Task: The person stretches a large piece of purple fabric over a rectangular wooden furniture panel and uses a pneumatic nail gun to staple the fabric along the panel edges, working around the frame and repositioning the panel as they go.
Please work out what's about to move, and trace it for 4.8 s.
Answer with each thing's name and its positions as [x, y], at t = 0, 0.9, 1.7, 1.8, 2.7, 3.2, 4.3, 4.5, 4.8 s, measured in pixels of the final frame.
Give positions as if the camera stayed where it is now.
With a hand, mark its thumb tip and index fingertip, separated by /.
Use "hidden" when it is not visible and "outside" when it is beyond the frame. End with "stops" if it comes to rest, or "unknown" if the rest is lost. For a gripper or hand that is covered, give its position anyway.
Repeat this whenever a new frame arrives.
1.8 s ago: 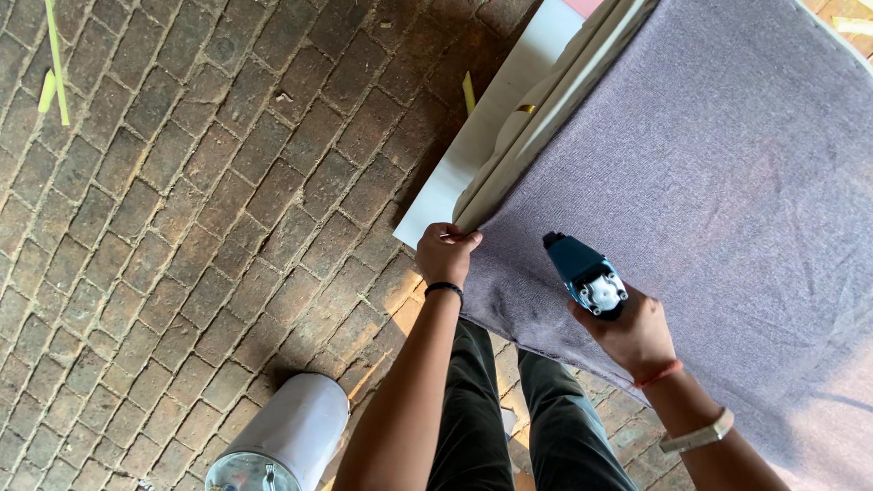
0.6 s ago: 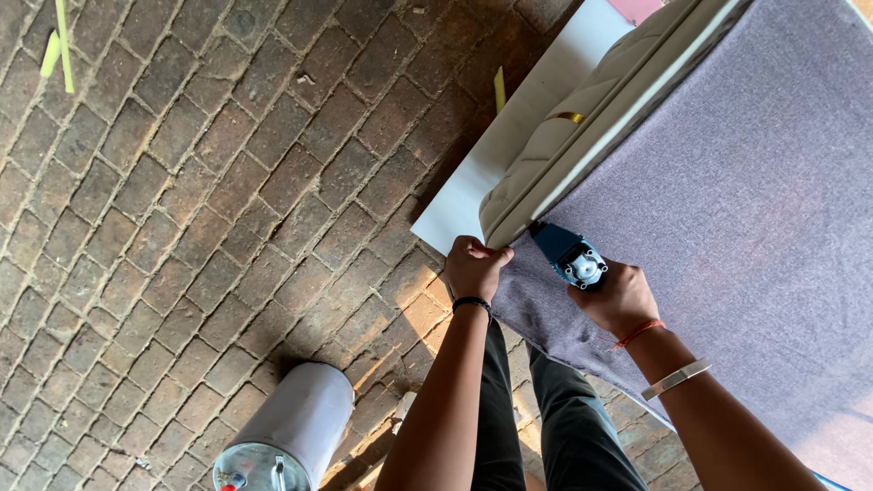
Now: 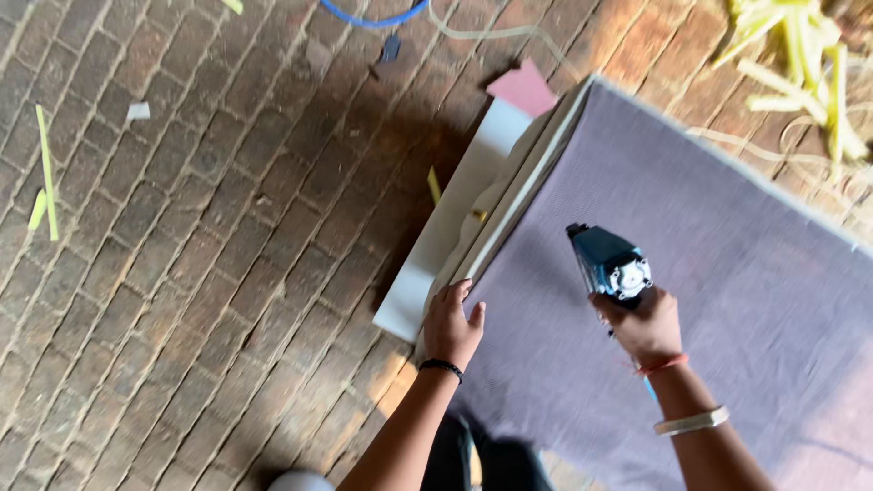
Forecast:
blue pneumatic staple gun: [612, 267] [626, 146] [595, 209] [588, 217] [560, 254] [546, 274] [511, 313] [507, 321] [497, 337]
large purple fabric: [682, 300] [695, 287] [654, 296] [656, 298] [664, 283] [670, 276] [643, 273] [634, 291] [681, 302]
left hand: [480, 302]/[467, 281] [563, 161]/[547, 178] [527, 228]/[513, 246] [528, 228]/[512, 250] [495, 268]/[485, 276] [494, 280]/[486, 286] [470, 319]/[446, 299] [465, 320]/[449, 305] [440, 331]/[434, 316]
right hand: [594, 300]/[607, 310] [612, 173]/[616, 173] [586, 237]/[597, 241] [583, 245]/[598, 248] [554, 284]/[574, 287] [545, 305]/[562, 302] [518, 342]/[529, 331] [516, 349]/[522, 330] [511, 362]/[512, 343]

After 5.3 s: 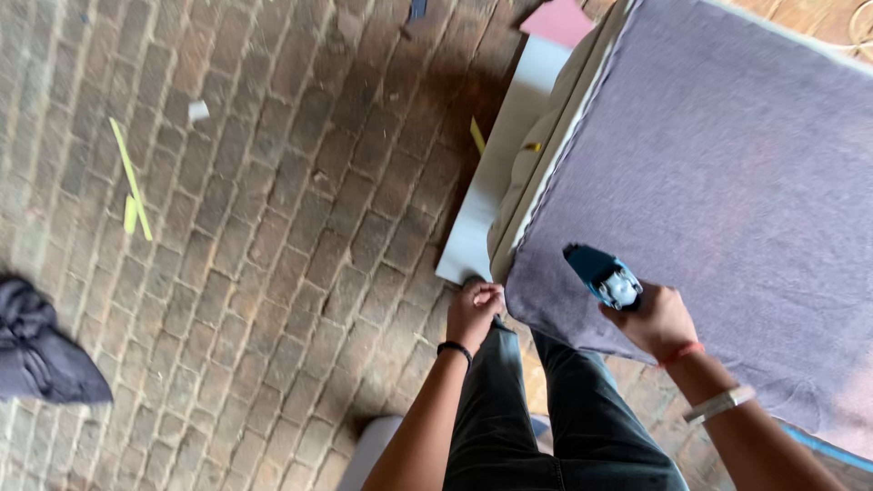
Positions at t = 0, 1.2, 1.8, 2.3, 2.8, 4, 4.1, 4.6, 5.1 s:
blue pneumatic staple gun: [606, 280] outside outside outside outside outside outside outside outside
large purple fabric: [723, 218] [723, 218] [723, 218] [723, 218] [723, 218] outside outside outside outside
left hand: [501, 297]/[502, 292] [690, 410]/[685, 396] outside outside outside outside outside outside outside
right hand: [603, 310]/[619, 300] outside outside outside outside outside outside outside outside

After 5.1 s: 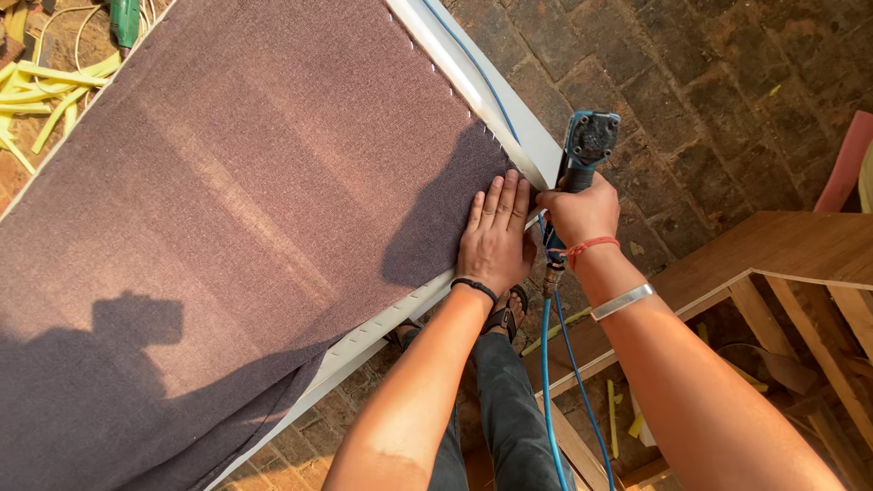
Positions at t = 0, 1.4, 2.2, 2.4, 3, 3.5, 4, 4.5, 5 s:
blue pneumatic staple gun: [580, 164] [593, 212] [551, 172] [565, 187] [582, 201] [577, 208] [427, 302] [84, 448] outside
large purple fabric: [205, 239] [215, 235] [206, 242] [208, 242] [212, 238] [186, 259] stops
left hand: [525, 233]/[521, 180] [509, 232]/[515, 192] [513, 236]/[518, 192] [515, 232]/[519, 190] [515, 236]/[521, 192] [404, 320]/[402, 276] [307, 424]/[285, 410] outside outside
right hand: [542, 196]/[554, 195] [605, 254]/[621, 243] [584, 215]/[596, 192] [592, 223]/[608, 207] [605, 243]/[622, 246] [585, 225]/[573, 212] [476, 292]/[476, 286] [210, 389]/[181, 351] outside

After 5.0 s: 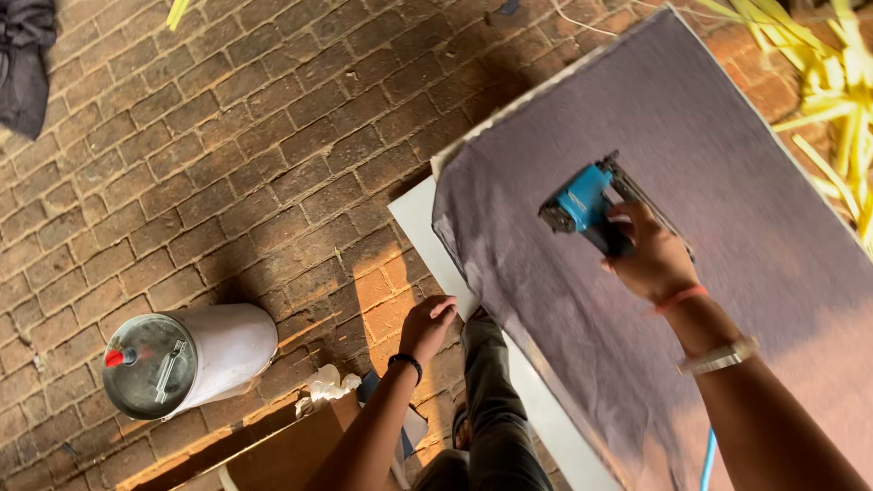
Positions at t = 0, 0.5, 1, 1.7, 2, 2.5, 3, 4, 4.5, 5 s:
blue pneumatic staple gun: [607, 211] [551, 79] [533, 72] [533, 72] [533, 72] [533, 72] [533, 72] [535, 107] [486, 161] [476, 166]
large purple fabric: [682, 273] [623, 186] [614, 188] [647, 209] [653, 206] [624, 186] [620, 190] [613, 196] [610, 186] [608, 186]
left hand: [453, 307]/[453, 300] [448, 208]/[430, 191] [463, 181]/[462, 181] [524, 208]/[543, 184] [531, 207]/[522, 197] [474, 211]/[463, 210] [453, 204]/[455, 203] [465, 201]/[452, 197] stops
right hand: [604, 264]/[614, 213] [554, 139]/[563, 104] [476, 180]/[480, 177] [489, 183]/[494, 183] [480, 180]/[486, 178] [450, 192]/[465, 200] [453, 193]/[463, 197] [549, 178]/[575, 161] [510, 229]/[529, 242] [498, 233]/[518, 244]

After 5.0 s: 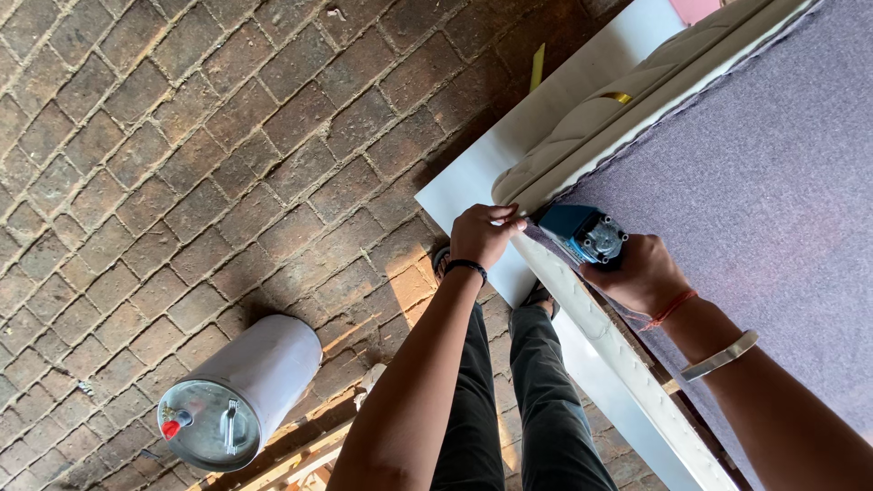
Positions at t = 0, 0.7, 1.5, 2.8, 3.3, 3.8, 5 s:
blue pneumatic staple gun: [585, 236] [563, 245] outside outside outside outside outside
large purple fabric: [757, 225] [758, 226] [758, 226] outside [849, 487] [840, 473] [852, 486]
left hand: [525, 221]/[517, 210] [477, 251]/[496, 227] [661, 411]/[666, 404] outside outside outside outside
right hand: [584, 270]/[608, 278] [569, 269]/[578, 267] outside outside outside outside outside

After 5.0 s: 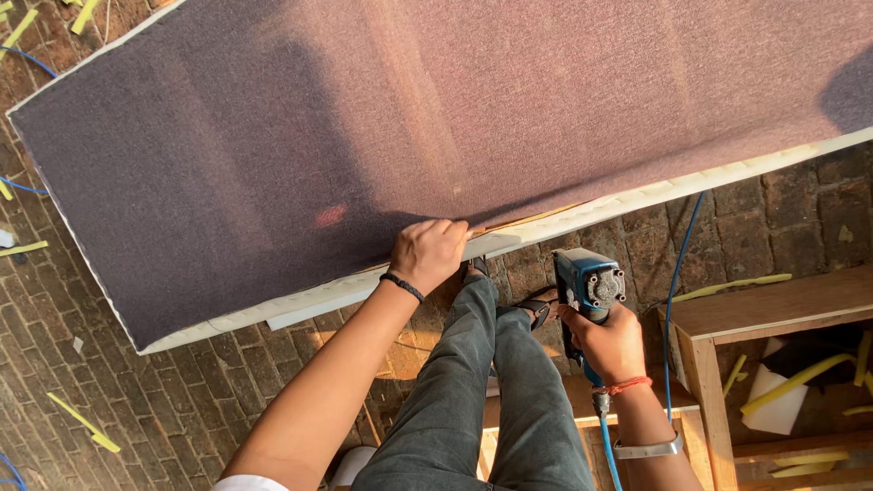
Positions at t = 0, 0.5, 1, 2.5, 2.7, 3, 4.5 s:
blue pneumatic staple gun: [589, 293] [619, 284] [734, 290] [731, 203] [773, 221] outside outside
large purple fabric: [416, 116] [443, 100] [457, 106] [498, 98] [499, 96] [512, 74] [516, 77]
left hand: [466, 235]/[462, 229] [447, 196]/[444, 188] [489, 298]/[493, 296] [652, 202]/[667, 182] [663, 203]/[671, 180] [780, 162]/[780, 133] [762, 157]/[773, 142]
right hand: [563, 309]/[573, 325] [588, 292]/[595, 304] [697, 292]/[700, 303] [724, 239]/[746, 236] [754, 248]/[765, 249] outside outside

